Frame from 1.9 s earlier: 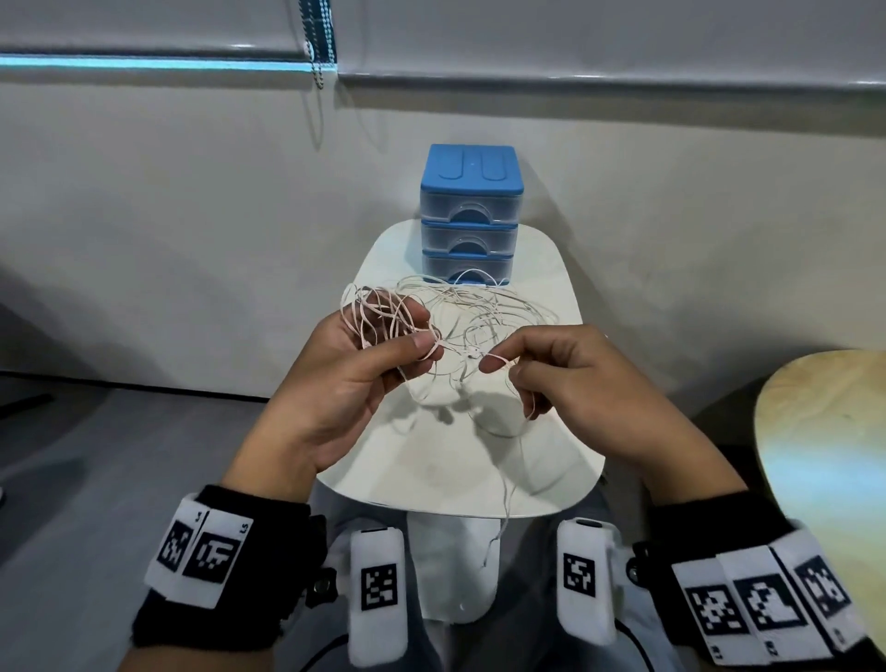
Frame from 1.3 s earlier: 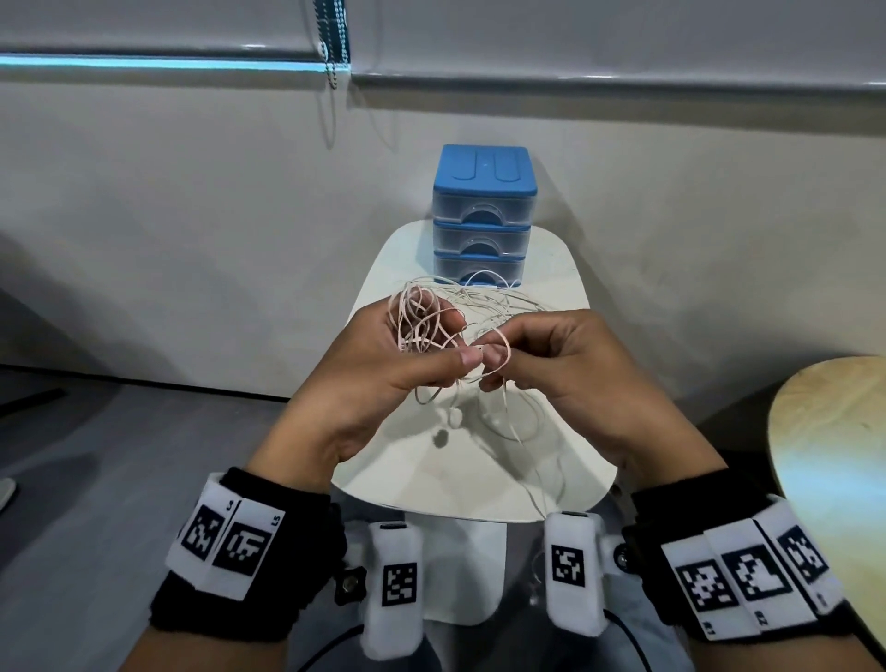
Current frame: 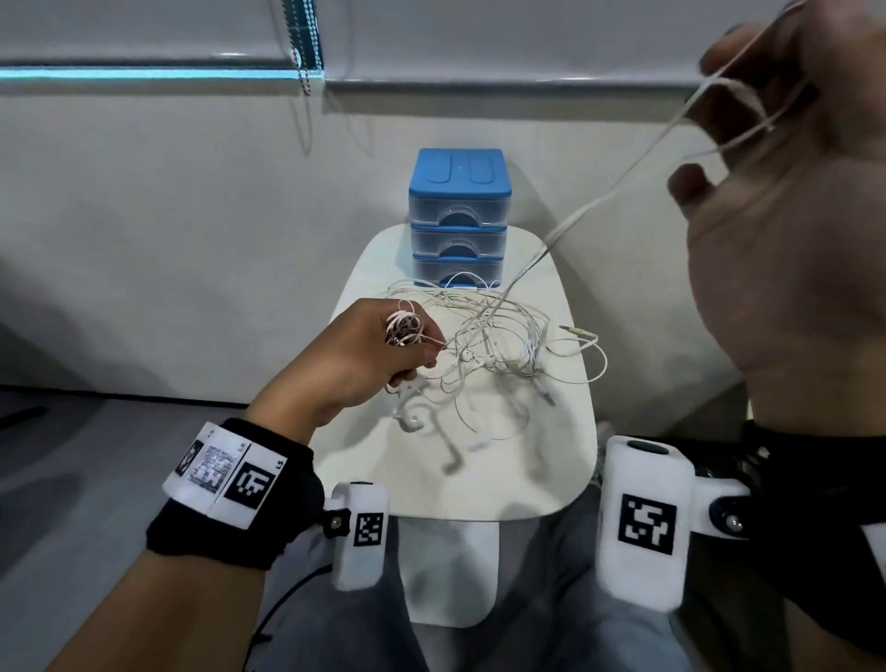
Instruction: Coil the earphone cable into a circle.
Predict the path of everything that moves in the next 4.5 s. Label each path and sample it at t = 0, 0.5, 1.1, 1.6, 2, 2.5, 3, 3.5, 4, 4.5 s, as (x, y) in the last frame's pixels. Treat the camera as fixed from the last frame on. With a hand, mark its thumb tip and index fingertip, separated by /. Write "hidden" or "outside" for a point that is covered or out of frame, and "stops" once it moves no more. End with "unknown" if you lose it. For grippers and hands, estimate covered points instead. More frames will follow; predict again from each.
white wired earphones: (413, 330) (384, 314) (363, 332) (407, 376) (420, 384) (411, 378) (407, 371) (401, 369) (403, 358) (428, 345)
left hand: (426, 355)/(434, 350) (401, 334)/(410, 329) (393, 331)/(404, 330) (434, 362)/(446, 369) (439, 360)/(449, 362) (445, 402)/(448, 368) (452, 388)/(444, 371) (447, 386)/(440, 364) (436, 369)/(400, 338) (469, 372)/(465, 367)

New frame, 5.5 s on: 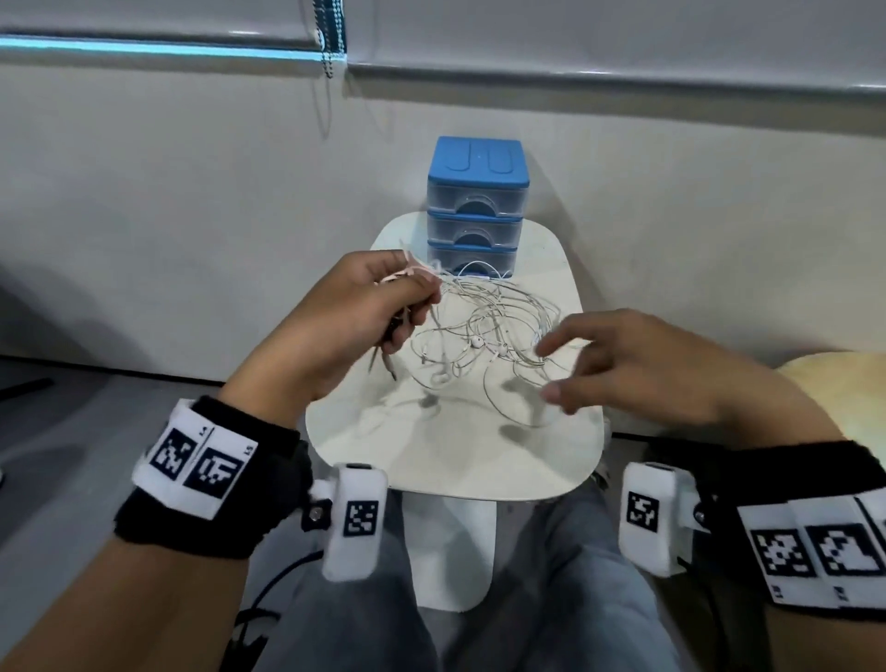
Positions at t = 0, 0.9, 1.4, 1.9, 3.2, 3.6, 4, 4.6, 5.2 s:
white wired earphones: (422, 284) (454, 322) (454, 292) (438, 274) (534, 332) (462, 244) (471, 274) (504, 288) (518, 367)
left hand: (434, 281)/(434, 302) (433, 287)/(455, 298) (428, 224)/(463, 241) (390, 213)/(425, 226) (497, 374)/(479, 409) (489, 135)/(504, 195) (504, 112)/(524, 173) (444, 205)/(453, 241) (516, 373)/(500, 416)
right hand: (532, 392)/(534, 364) (529, 348)/(533, 369) (492, 313)/(507, 353) (563, 271)/(600, 317) (740, 93)/(706, 146) (549, 314)/(548, 326) (474, 292)/(478, 334) (544, 205)/(534, 257) (666, 136)/(665, 197)

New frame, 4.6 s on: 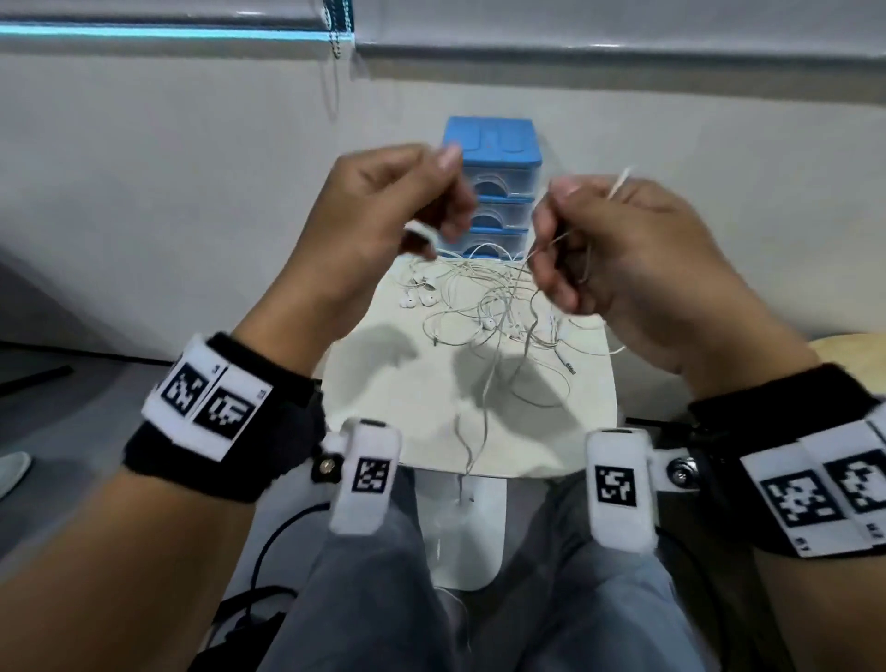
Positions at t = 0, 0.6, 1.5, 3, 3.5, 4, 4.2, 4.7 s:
white wired earphones: (519, 263) (533, 345) (506, 321) (504, 311) (506, 296) (531, 278) (528, 275) (527, 271)
left hand: (459, 180)/(468, 217) (530, 352)/(513, 395) (518, 281)/(512, 323) (493, 291)/(495, 309) (494, 267)/(500, 291) (501, 224)/(517, 252) (523, 225)/(530, 253) (535, 249)/(527, 253)
right hand: (560, 178)/(550, 231) (688, 102)/(687, 165) (509, 287)/(490, 279) (520, 299)/(540, 314) (526, 295)/(528, 331) (556, 280)/(537, 294) (539, 256)/(541, 286) (544, 240)/(550, 259)

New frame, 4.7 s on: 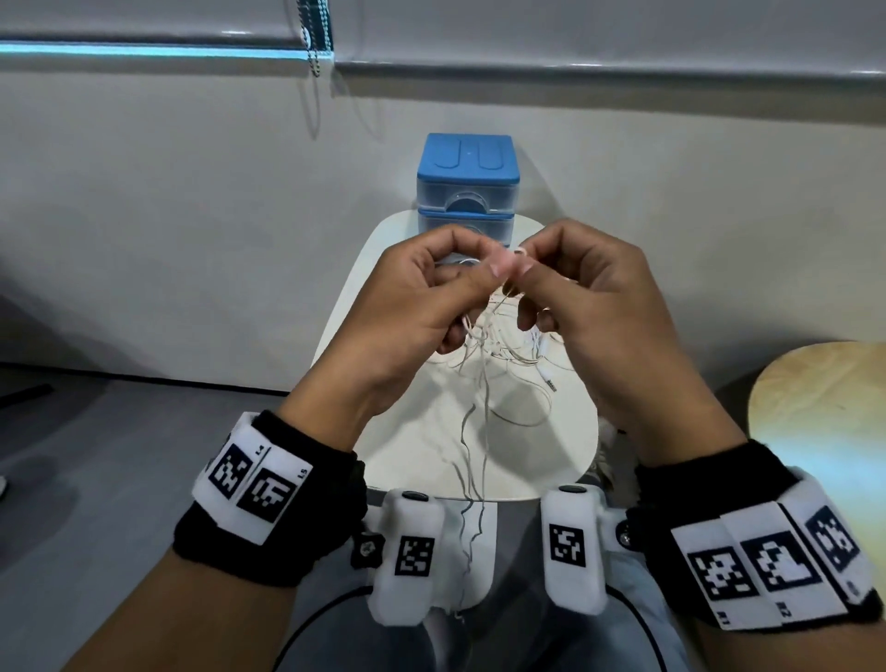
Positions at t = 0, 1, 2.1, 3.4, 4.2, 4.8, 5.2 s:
white wired earphones: (498, 294) (457, 343) (460, 315) (423, 326) (499, 318) (472, 348) (448, 363)
left hand: (506, 272)/(498, 275) (454, 321)/(470, 348) (439, 316)/(450, 335) (416, 289)/(435, 261) (434, 313)/(452, 310) (441, 313)/(460, 316) (422, 294)/(443, 291)
right hand: (515, 262)/(521, 282) (473, 336)/(474, 334) (625, 211)/(616, 221) (548, 269)/(557, 268) (657, 180)/(627, 191) (480, 348)/(501, 371) (484, 414)/(521, 436)

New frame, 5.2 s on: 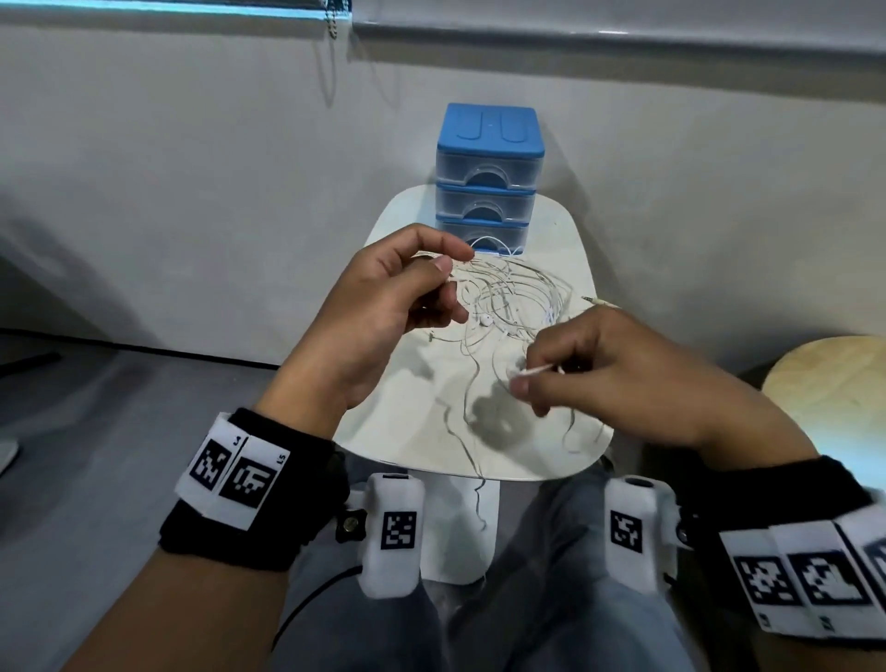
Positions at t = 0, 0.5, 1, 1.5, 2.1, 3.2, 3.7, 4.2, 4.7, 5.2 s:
white wired earphones: (471, 339) (490, 306) (501, 287) (486, 293) (510, 283) (505, 308) (497, 341) (524, 303) (528, 304) (504, 300)
left hand: (445, 268)/(468, 265) (480, 253)/(508, 260) (481, 227)/(507, 230) (496, 242)/(508, 200) (512, 271)/(511, 284) (482, 330)/(495, 357) (528, 323)/(531, 354) (541, 286)/(534, 314) (515, 322)/(506, 347) (515, 293)/(522, 336)
right hand: (507, 393)/(544, 416) (513, 306)/(514, 289) (508, 299)/(516, 316) (496, 297)/(500, 308) (497, 284)/(513, 307) (759, 164)/(762, 169) (717, 361)/(706, 364) (555, 264)/(565, 314) (689, 266)/(671, 293) (536, 279)/(549, 328)

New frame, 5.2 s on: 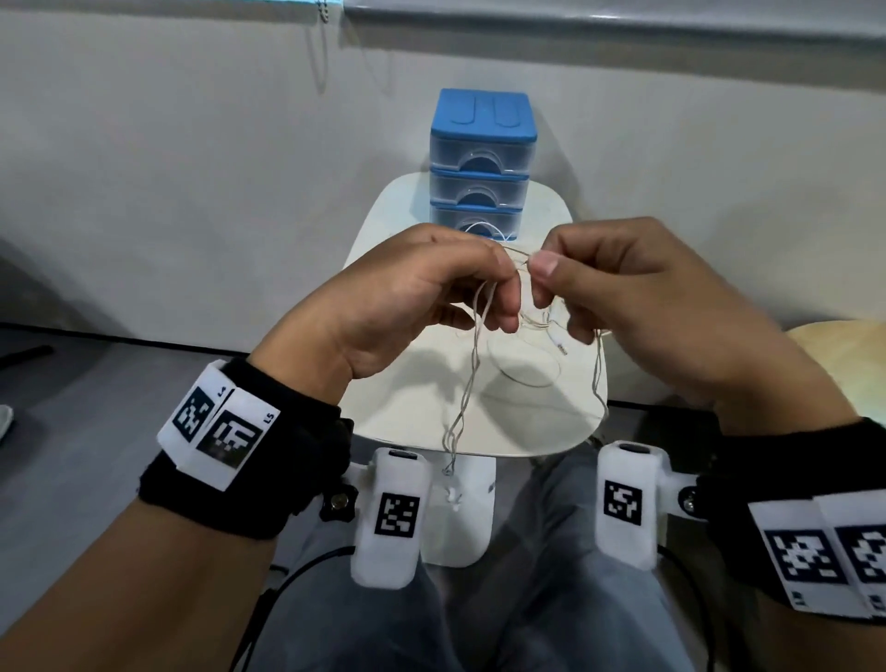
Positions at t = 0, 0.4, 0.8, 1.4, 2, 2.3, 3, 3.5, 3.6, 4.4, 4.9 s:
white wired earphones: (498, 277) (534, 262) (526, 276) (523, 303) (487, 254) (519, 261) (542, 280) (475, 221) (465, 243) (476, 243) (507, 208)
left hand: (508, 270)/(515, 311) (518, 277)/(525, 327) (517, 279)/(523, 332) (492, 322)/(498, 362) (507, 224)/(530, 257) (503, 284)/(508, 321) (522, 327)/(533, 360) (486, 170)/(514, 225) (491, 180)/(525, 209) (469, 195)/(498, 188) (490, 205)/(542, 216)
right hand: (529, 256)/(541, 305) (578, 196)/(559, 237) (593, 194)/(611, 244) (789, 160)/(788, 184) (532, 218)/(537, 281) (569, 170)/(566, 216) (620, 93)/(617, 147) (519, 245)/(525, 283) (505, 265)/(508, 301) (492, 303)/(513, 346) (537, 221)/(539, 260)

